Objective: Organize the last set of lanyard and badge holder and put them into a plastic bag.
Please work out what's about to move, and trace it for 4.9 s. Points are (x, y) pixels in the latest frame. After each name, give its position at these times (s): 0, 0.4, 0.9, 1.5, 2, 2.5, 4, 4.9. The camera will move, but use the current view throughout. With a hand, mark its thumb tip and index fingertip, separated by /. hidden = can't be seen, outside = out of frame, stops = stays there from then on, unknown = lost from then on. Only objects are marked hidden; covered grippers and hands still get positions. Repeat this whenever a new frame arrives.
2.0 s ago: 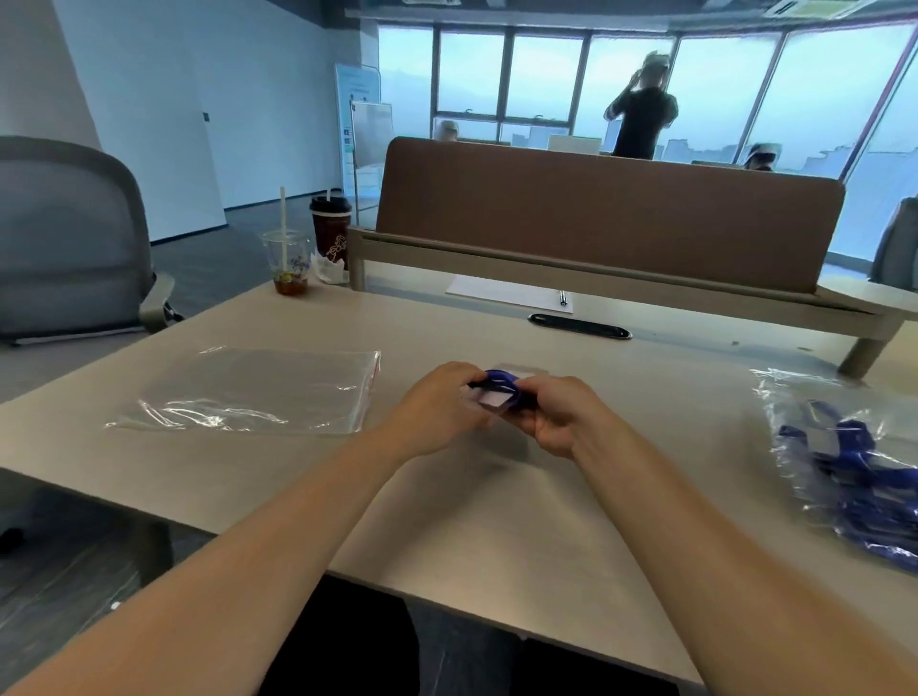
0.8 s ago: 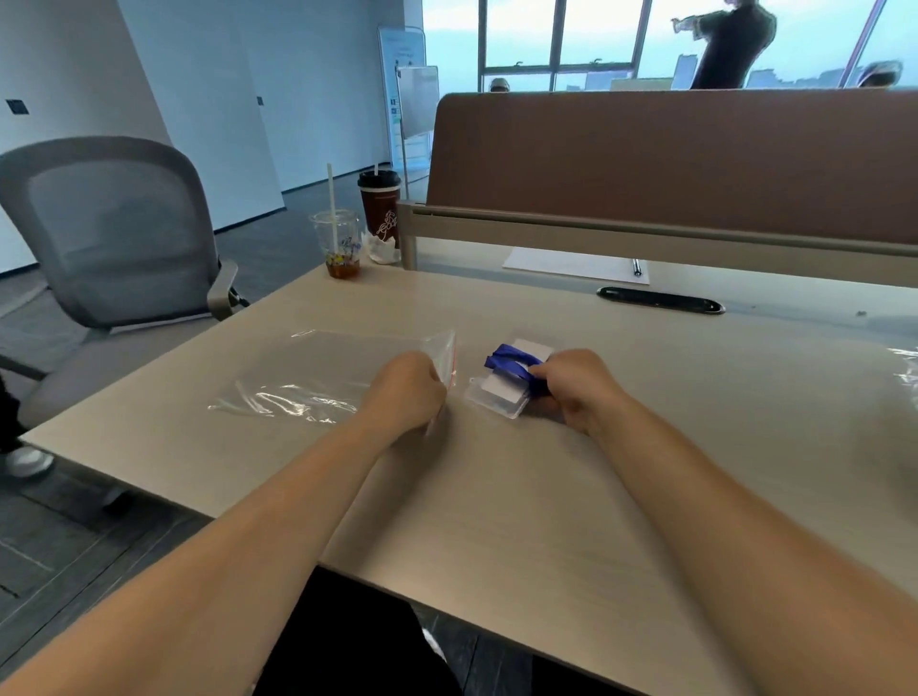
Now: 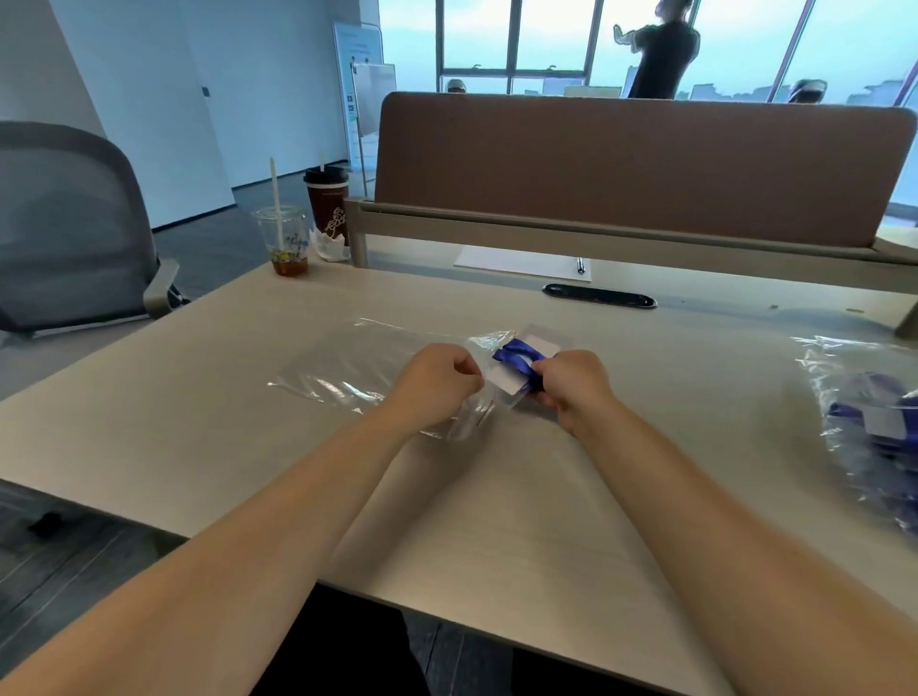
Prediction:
blue lanyard: (519, 359) (526, 363) (530, 361) (518, 369) (518, 376) (521, 374) (527, 378) (540, 364)
clear badge holder with white card: (516, 367) (520, 375) (517, 368) (498, 371) (498, 372) hidden (504, 382) (501, 375)
clear zip bag with red seal line: (384, 373) (392, 380) (395, 378) (391, 378) (391, 375) (395, 371) (432, 347) (463, 380)
left hand: (474, 379)/(475, 387) (493, 381)/(499, 384) (497, 373)/(501, 380) (493, 381)/(496, 384) (496, 379)/(497, 381) (501, 373)/(505, 375) (494, 364)/(492, 375) (494, 337)/(494, 347)
right hand: (535, 378)/(534, 374) (527, 379)/(551, 358) (525, 378)/(531, 368) (522, 373)/(526, 380) (526, 379)/(522, 377) (521, 371)/(523, 381) (527, 377)/(520, 374) (564, 347)/(550, 340)

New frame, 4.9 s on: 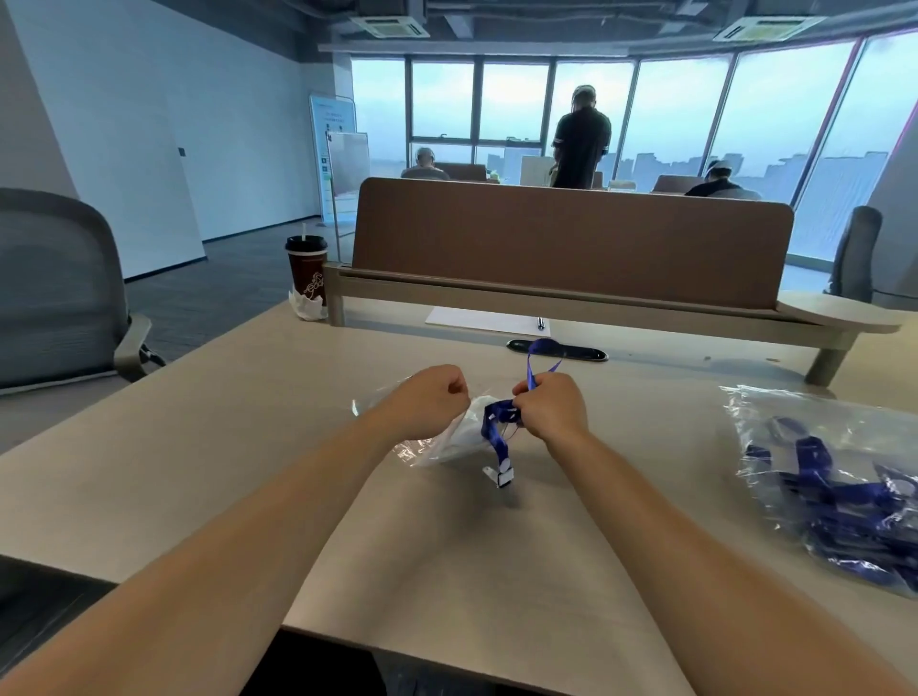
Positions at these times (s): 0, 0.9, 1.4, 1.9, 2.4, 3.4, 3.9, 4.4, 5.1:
blue lanyard: (503, 416) (509, 422) (508, 399) (499, 331) (496, 329) (504, 355) (499, 365) (494, 372) (521, 420)
clear badge holder with white card: (469, 428) (484, 437) (471, 414) (456, 389) (460, 388) (457, 408) (464, 409) (466, 410) (481, 417)
clear zip bag with red seal line: (435, 435) (416, 409) (435, 405) (465, 387) (481, 386) (476, 402) (480, 401) (486, 407) (486, 419)
left hand: (462, 395)/(462, 403) (507, 461)/(512, 405) (458, 408)/(475, 405) (442, 335)/(458, 344) (445, 333)/(461, 340) (457, 357)/(468, 358) (449, 350)/(463, 327) (434, 352)/(433, 345) (462, 354)/(458, 353)
right hand: (524, 400)/(512, 395) (524, 405)/(521, 408) (511, 361)/(521, 391) (534, 316)/(520, 326) (543, 315)/(528, 303) (544, 337)/(547, 344) (553, 345)/(556, 348) (553, 352)/(554, 353) (520, 366)/(519, 353)

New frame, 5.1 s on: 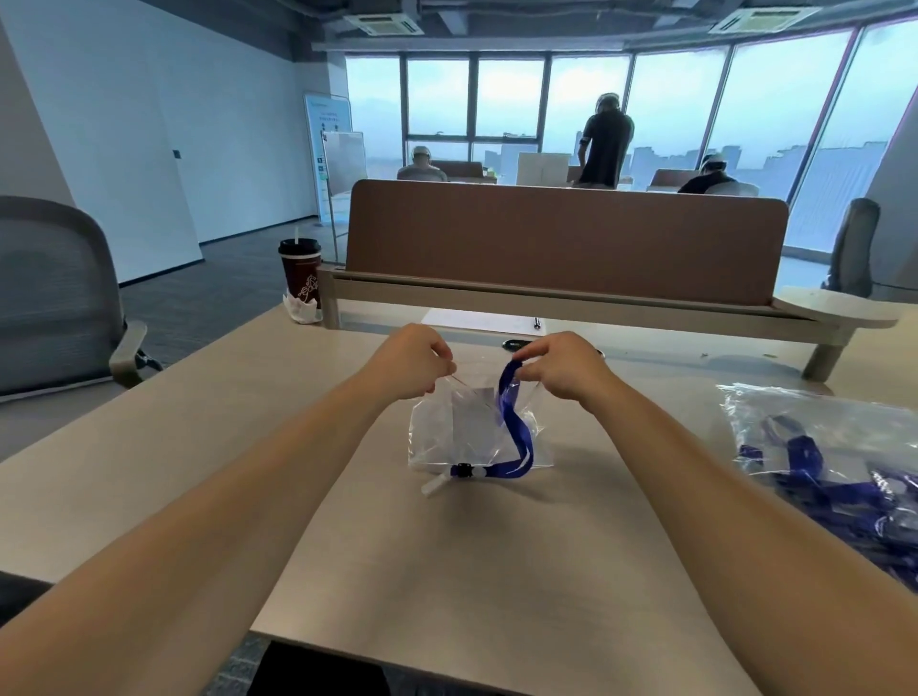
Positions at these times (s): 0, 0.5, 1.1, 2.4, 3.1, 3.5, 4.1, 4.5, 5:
blue lanyard: (515, 423) (515, 410) (493, 398) (513, 301) (509, 265) (502, 311) (508, 295) (511, 312) (496, 358)
clear badge holder with white card: (475, 422) (478, 428) (478, 433) (488, 433) (488, 437) stops
clear zip bag with red seal line: (479, 423) (479, 430) (475, 437) (481, 443) stops
left hand: (454, 359)/(450, 357) (446, 363)/(465, 345) (461, 360)/(460, 371) (454, 374)/(455, 378) (450, 376)/(453, 377) (445, 372)/(449, 373) (446, 373)/(451, 376) (447, 375)/(452, 378) (449, 368)/(453, 370)
right hand: (513, 369)/(512, 356) (537, 342)/(538, 348) (503, 362)/(498, 372) (531, 262)/(526, 262) (530, 223)/(525, 224) (521, 279)/(516, 277) (542, 269)/(531, 260) (532, 281)/(535, 289) (516, 352)/(527, 352)

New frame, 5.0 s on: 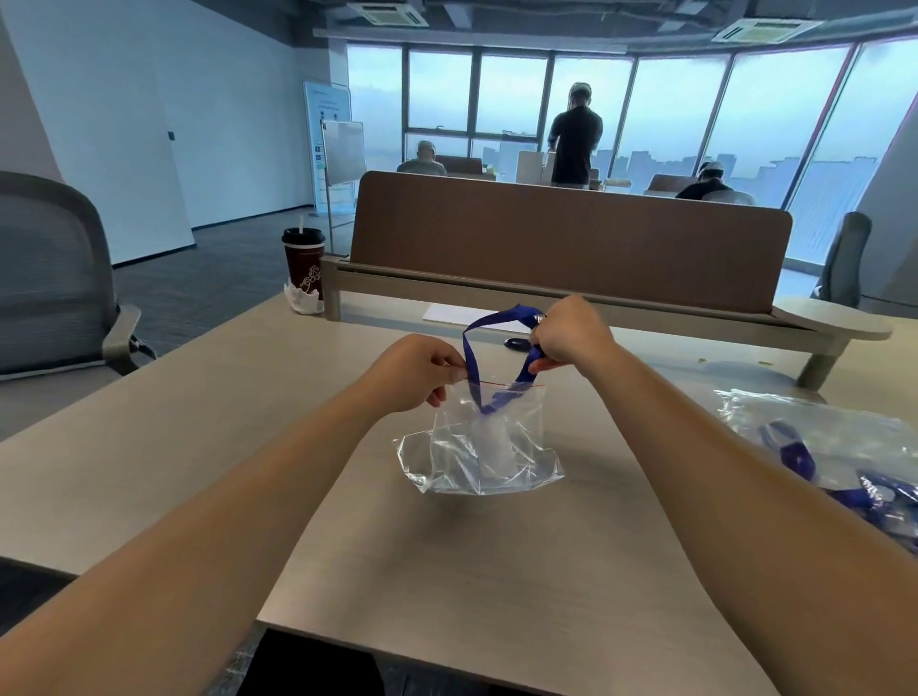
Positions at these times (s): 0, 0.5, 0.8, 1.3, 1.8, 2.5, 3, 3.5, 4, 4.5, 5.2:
blue lanyard: (505, 356) (505, 394) (500, 392) (494, 395) (491, 408) (494, 396) (493, 413) (493, 422) (495, 439) (494, 445) (495, 451)
clear badge holder with white card: (493, 438) (497, 436) (498, 434) (494, 430) (488, 429) (499, 391) (503, 402) (508, 416) (504, 432) (503, 441) (501, 444)
clear zip bag with red seal line: (483, 442) (485, 437) (485, 437) (483, 434) (476, 429) (498, 361) (495, 374) (498, 380) (500, 397) (505, 413) (507, 425)
left hand: (459, 364)/(463, 366) (466, 363)/(470, 365) (463, 361)/(467, 364) (455, 361)/(461, 364) (455, 350)/(462, 355) (441, 278)/(449, 281) (435, 305)/(432, 304) (445, 315)/(445, 315) (454, 336)/(456, 337) (449, 361)/(452, 367) (447, 368)/(448, 374)
right hand: (525, 350)/(537, 350) (510, 376)/(509, 365) (509, 368)/(499, 361) (500, 365)/(513, 375) (503, 362)/(534, 373) (573, 284)/(562, 289) (549, 313)/(554, 315) (554, 324)/(554, 320) (529, 352)/(542, 336) (526, 368)/(521, 369) (468, 376)/(465, 380)

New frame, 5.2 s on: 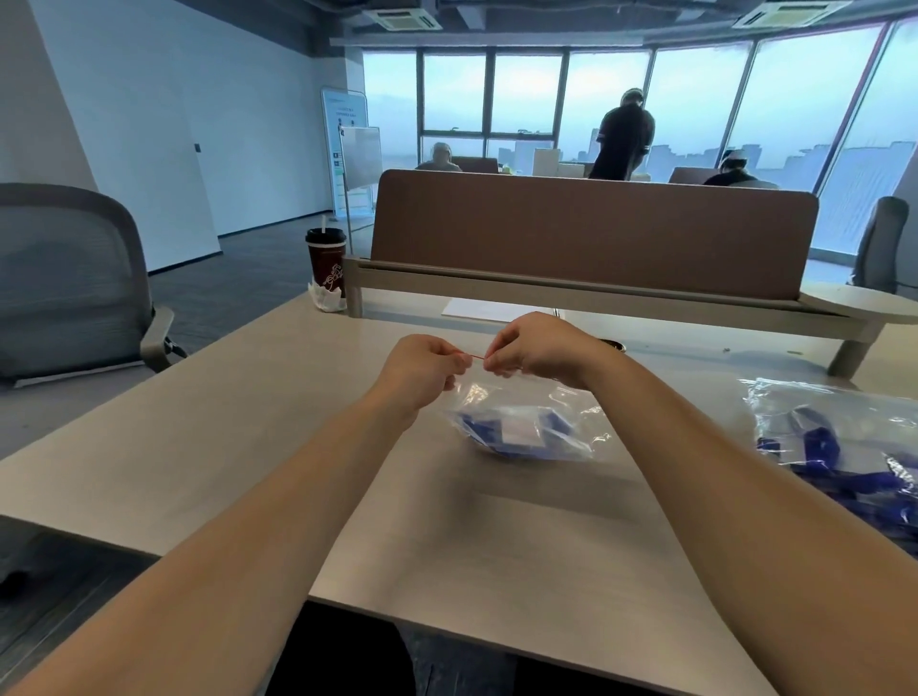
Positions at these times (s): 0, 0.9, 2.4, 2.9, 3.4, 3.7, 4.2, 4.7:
blue lanyard: (515, 435) (505, 433) (517, 423) (542, 428) (659, 427) (829, 450) (870, 474) (822, 477)
clear badge holder with white card: (521, 428) (512, 425) (526, 419) (544, 420) (655, 425) (825, 449) (848, 461) (821, 488)
clear zip bag with red seal line: (526, 409) (517, 409) (527, 390) (559, 374) (686, 360) (851, 352) (873, 415) (835, 469)
left hand: (466, 355)/(468, 361) (435, 347)/(442, 359) (477, 333)/(480, 345) (513, 304)/(520, 312) (646, 236)/(653, 244) (784, 197)/(790, 205) (814, 300)/(808, 287) (790, 378)/(747, 375)
right hand: (487, 362)/(484, 366) (465, 362)/(466, 369) (601, 348)/(600, 359) (657, 305)/(660, 325) (857, 239)/(843, 267) outside outside (913, 397)/(910, 401)

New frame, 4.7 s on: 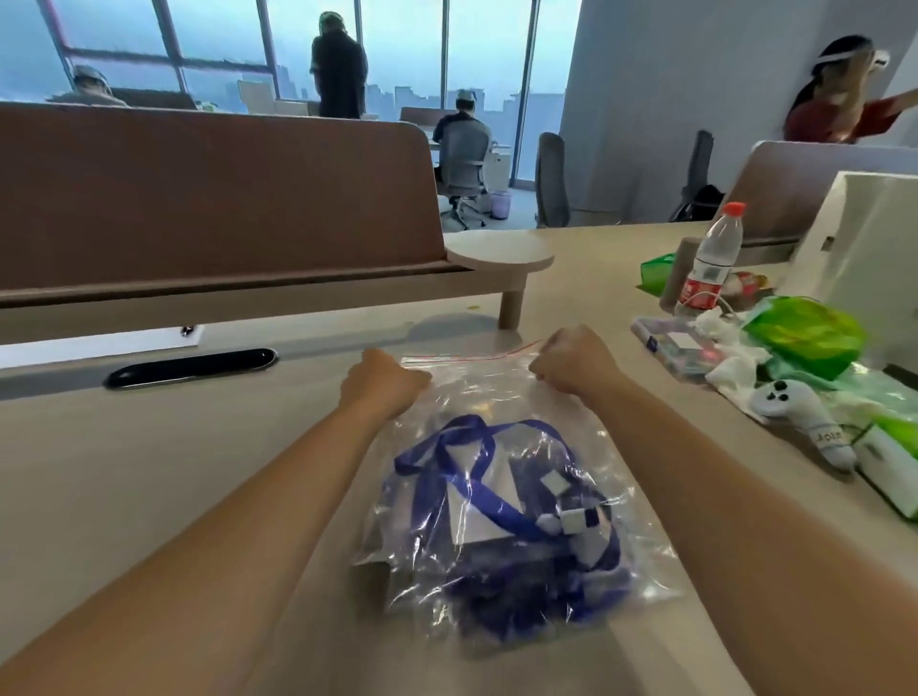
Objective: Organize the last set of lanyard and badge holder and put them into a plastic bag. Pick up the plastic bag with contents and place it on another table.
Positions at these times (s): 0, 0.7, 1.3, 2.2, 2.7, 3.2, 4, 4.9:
blue lanyard: (480, 481) (469, 489) (431, 549) (213, 656) (125, 591) outside hidden hidden
clear badge holder with white card: (480, 495) (457, 508) (417, 558) (194, 658) (109, 590) outside hidden hidden
clear zip bag with red seal line: (491, 466) (481, 474) (438, 469) (200, 513) (125, 461) (31, 311) hidden hidden
stack of zip bags filled with blue lanyards: (519, 531) (527, 526) (471, 514) outside outside outside hidden hidden
left hand: (432, 371)/(396, 374) (427, 415)/(424, 413) (369, 352)/(360, 343) outside/(6, 300) outside outside unknown
right hand: (541, 363)/(542, 364) (518, 395)/(544, 397) (510, 347)/(529, 319) (290, 317)/(285, 267) (192, 251)/(195, 225) (149, 199)/(141, 193) outside unknown

